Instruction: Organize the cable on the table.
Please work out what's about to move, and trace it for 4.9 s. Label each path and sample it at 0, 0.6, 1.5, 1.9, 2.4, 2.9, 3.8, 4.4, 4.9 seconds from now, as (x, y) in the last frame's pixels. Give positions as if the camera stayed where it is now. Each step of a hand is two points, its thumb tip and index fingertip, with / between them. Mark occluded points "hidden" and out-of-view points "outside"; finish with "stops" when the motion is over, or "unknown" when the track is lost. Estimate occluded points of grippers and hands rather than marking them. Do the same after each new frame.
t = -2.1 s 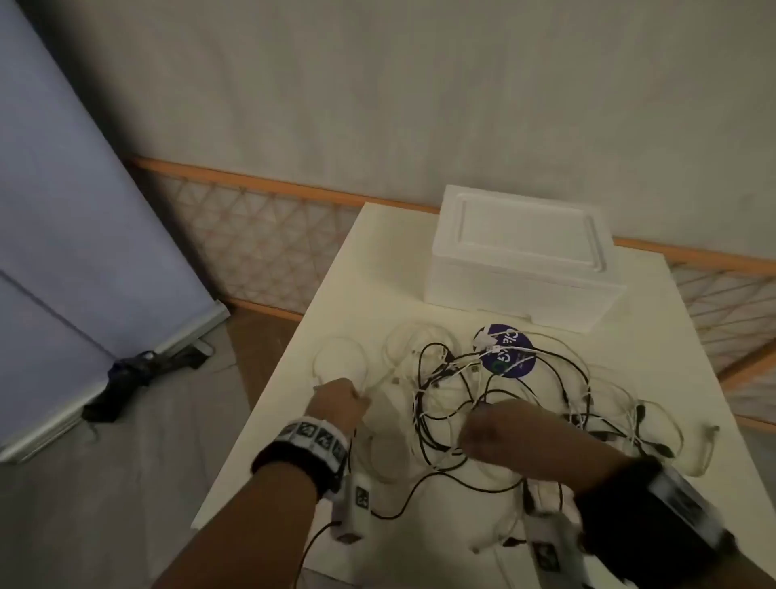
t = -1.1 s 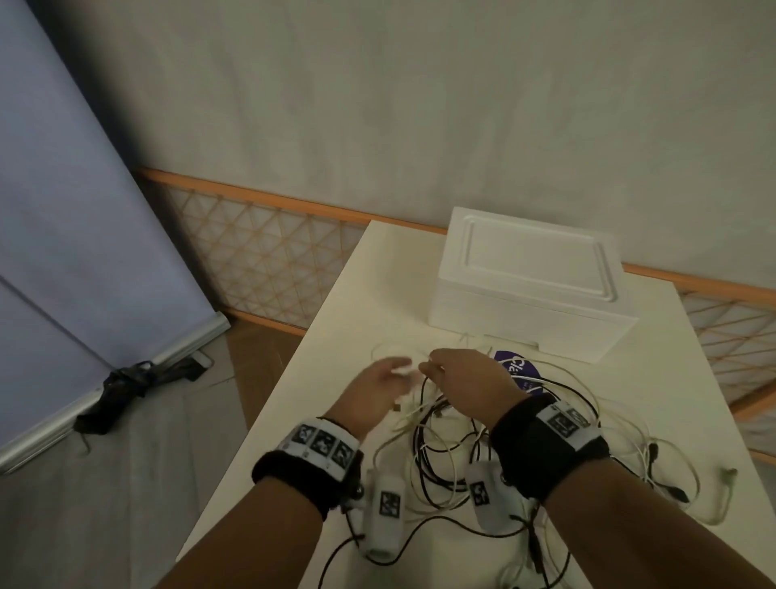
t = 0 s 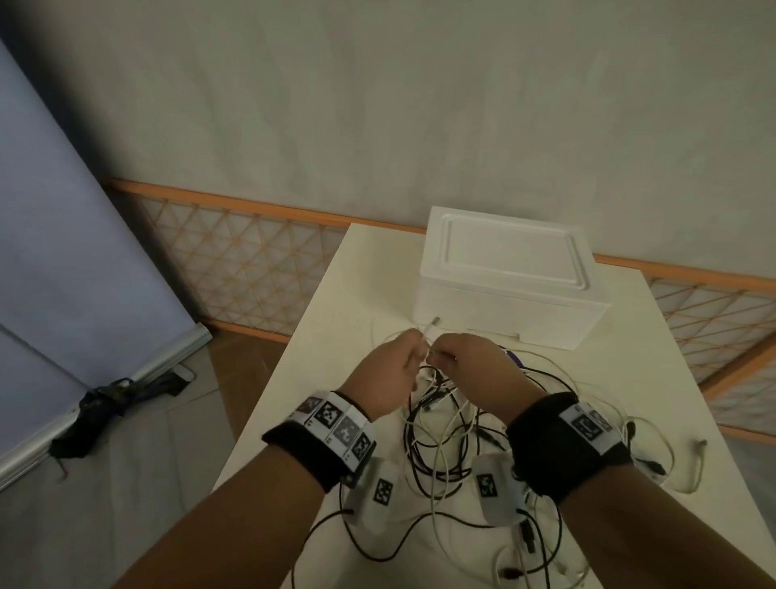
white USB cable: (427, 349) (394, 343) (393, 398) (418, 402) (376, 393) (375, 498) (354, 439) (340, 422) (371, 411)
left hand: (419, 345)/(422, 357) (325, 292)/(328, 294) (404, 375)/(413, 381) (418, 367)/(429, 365) (283, 375)/(298, 368) (329, 455)/(334, 458) (355, 433)/(369, 418) (301, 394)/(310, 397) (330, 387)/(288, 367)
right hand: (431, 354)/(435, 362) (466, 365)/(466, 374) (575, 397)/(574, 361) (420, 412)/(419, 421) (520, 410)/(514, 406) (530, 428)/(515, 410) (354, 453)/(350, 456) (391, 432)/(393, 439) (522, 388)/(509, 380)

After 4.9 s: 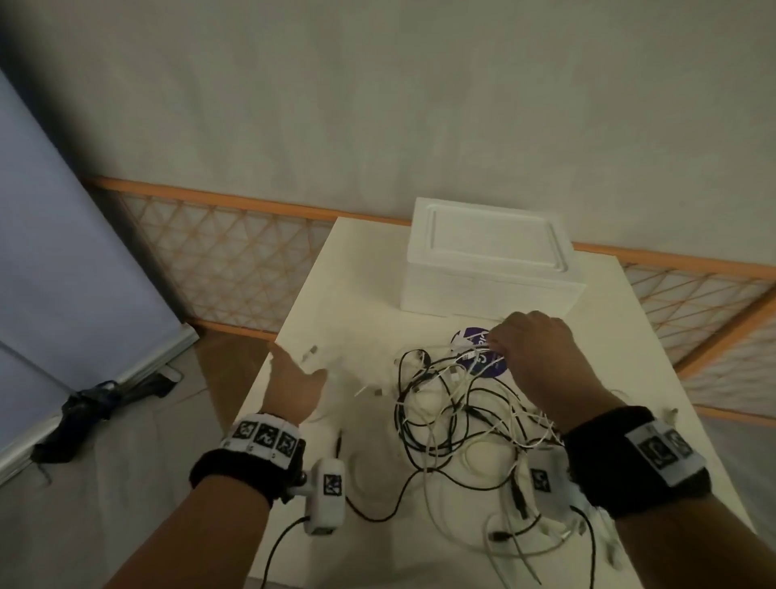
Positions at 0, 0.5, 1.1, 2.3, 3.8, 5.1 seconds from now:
white USB cable: (364, 389) (419, 337) (388, 366) (255, 394) (329, 442) (364, 385)
black cable: (418, 471) (418, 471) (418, 471) (418, 471) (381, 498) (389, 404)
left hand: (322, 368)/(280, 351) (421, 329)/(430, 333) (335, 342)/(342, 331) (218, 352)/(219, 353) (306, 389)/(319, 399) (361, 340)/(376, 333)
right hand: (506, 360)/(494, 352) (413, 354)/(422, 322) (482, 387)/(470, 380) (489, 381)/(497, 391) (371, 471)/(380, 460) (410, 415)/(411, 418)

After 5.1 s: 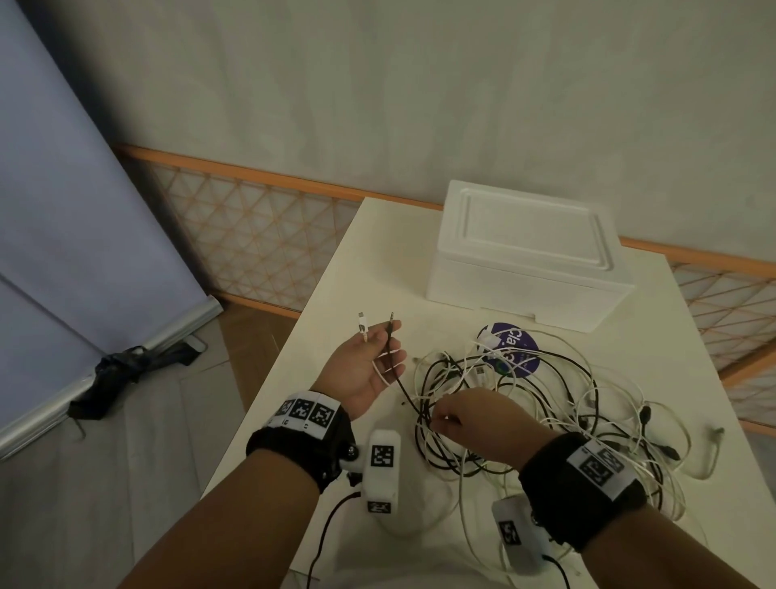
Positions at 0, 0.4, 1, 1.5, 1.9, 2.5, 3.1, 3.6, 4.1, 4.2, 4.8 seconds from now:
white USB cable: (386, 380) (386, 383) (381, 369) (453, 373) (482, 363) (491, 339) (514, 307) (474, 358) (485, 332) (487, 326) (506, 281)
black cable: (412, 404) (410, 407) (405, 386) (457, 375) (493, 372) (520, 335) (514, 326) (537, 320) (547, 324) (545, 316) (546, 331)
tangle of black and white cables: (540, 413) (540, 413) (540, 413) (522, 455) (577, 454) (634, 431) (618, 400) (627, 401) (646, 413) (651, 414) (658, 408)
left hand: (385, 332)/(400, 326) (386, 337)/(399, 329) (339, 310)/(316, 323) (464, 383)/(456, 403) (498, 373)/(487, 396) (527, 366)/(518, 352) (534, 330)/(530, 309) (481, 352)/(469, 356) (524, 364)/(539, 358) (521, 348)/(528, 347) (512, 324)/(527, 283)
right hand: (432, 415)/(432, 417) (430, 413)/(431, 415) (463, 407)/(470, 409) (467, 376)/(464, 379) (492, 375)/(490, 381) (526, 348)/(523, 347) (523, 344)/(514, 347) (617, 270)/(614, 268) (588, 260)/(592, 257) (596, 257)/(601, 253) (591, 256)/(587, 257)

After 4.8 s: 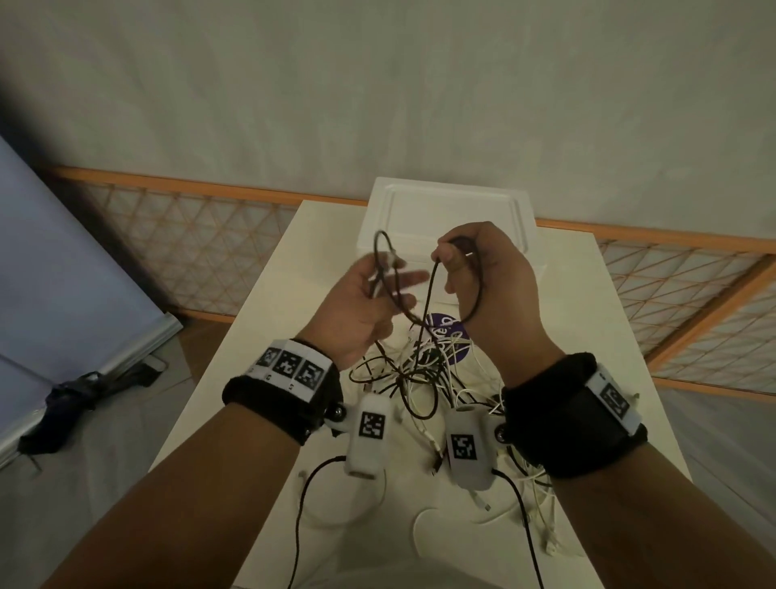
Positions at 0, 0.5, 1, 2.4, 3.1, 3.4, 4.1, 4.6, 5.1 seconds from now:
white USB cable: (386, 273) (382, 306) (379, 329) (228, 216) (373, 279) (395, 289) (449, 315) (385, 308) (383, 385)
black cable: (418, 318) (437, 281) (433, 262) (360, 305) (385, 282) (414, 303) (449, 317) (400, 348) (389, 389)
left hand: (398, 314)/(402, 273) (427, 260)/(433, 260) (364, 340)/(366, 341) (249, 210)/(256, 245) (281, 260)/(260, 283) (401, 297)/(415, 272) (444, 292)/(446, 310) (401, 305)/(399, 337) (191, 346)/(199, 365)
right hand: (445, 243)/(441, 244) (411, 324)/(395, 320) (450, 264)/(437, 262) (429, 318)/(434, 327) (483, 297)/(481, 299) (413, 304)/(419, 312) (454, 317)/(453, 320) (391, 384)/(402, 335) (543, 361)/(573, 390)

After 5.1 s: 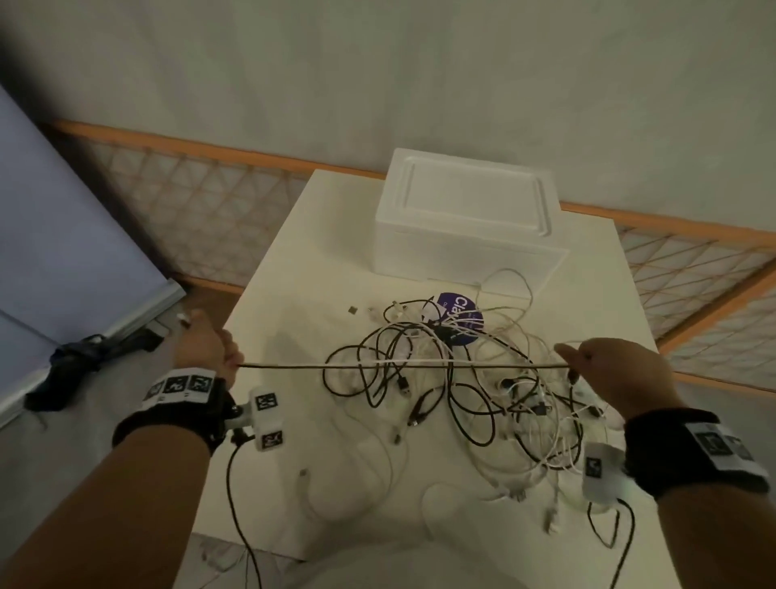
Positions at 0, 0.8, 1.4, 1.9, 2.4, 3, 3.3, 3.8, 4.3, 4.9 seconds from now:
white USB cable: (400, 362) (385, 319) (396, 315) (370, 308) (375, 355) (401, 361) (438, 375) (311, 372) (269, 361) (347, 332)
black cable: (406, 367) (403, 401) (400, 367) (377, 380) (342, 351) (401, 358) (438, 374) (395, 586) (409, 505) (408, 485)
white charging cable: hidden hidden hidden hidden hidden hidden hidden (389, 396) (416, 324) (374, 307)
tangle of black and white cables: (479, 383) (479, 383) (479, 383) (479, 383) (479, 383) (479, 383) (479, 383) (479, 383) (431, 374) (462, 349)
left hand: (205, 313)/(214, 333) (388, 323)/(406, 314) (391, 334)/(418, 326) (370, 327)/(397, 320) (210, 298)/(209, 299) (292, 320)/(289, 341) (316, 337)/(318, 359) (311, 392)/(317, 405) (274, 376)/(285, 383) (348, 315)/(366, 323)
right hand: (563, 346)/(591, 377) (391, 342)/(378, 338) (398, 347)/(388, 347) (375, 331)/(366, 335) (453, 351)/(458, 359) (508, 363)/(539, 384) (552, 380)/(592, 410) (408, 453)/(390, 444) (405, 316)/(400, 322) (385, 320)/(390, 327)

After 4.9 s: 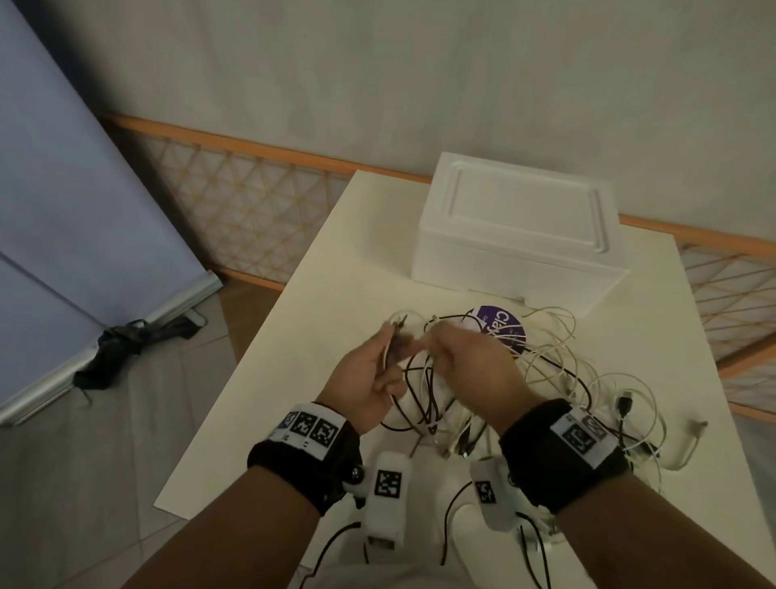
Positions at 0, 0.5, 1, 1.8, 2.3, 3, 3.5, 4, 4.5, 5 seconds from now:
white USB cable: (388, 346) (363, 312) (358, 292) (375, 292) (325, 316) (378, 306) (328, 281) (430, 344) (407, 317) (380, 305)
black cable: (446, 516) (390, 539) (397, 483) (398, 480) (381, 482) (382, 471) (385, 476) (394, 496) (389, 491) (383, 500)
white charging cable: (418, 322) (396, 367) (383, 329) (378, 330) (376, 322) (410, 309) (412, 305) (437, 344) (394, 316) (359, 316)
tangle of black and white cables: (521, 383) (508, 382) (508, 382) (508, 382) (508, 382) (508, 382) (493, 380) (514, 396) stops
left hand: (390, 328)/(409, 339) (363, 298)/(375, 312) (341, 249)/(358, 274) (372, 249)/(383, 271) (282, 231)/(286, 264) (391, 311)/(388, 306) (329, 276)/(336, 288) (437, 351)/(438, 364) (401, 332)/(414, 299) (393, 317)/(383, 317)
right hand: (429, 338)/(433, 344) (421, 399)/(423, 407) (414, 340)/(420, 330) (381, 324)/(379, 328) (440, 352)/(444, 369) (454, 331)/(456, 344) (506, 333)/(505, 347) (445, 345)/(446, 354) (437, 331)/(444, 289) (411, 331)/(397, 302)

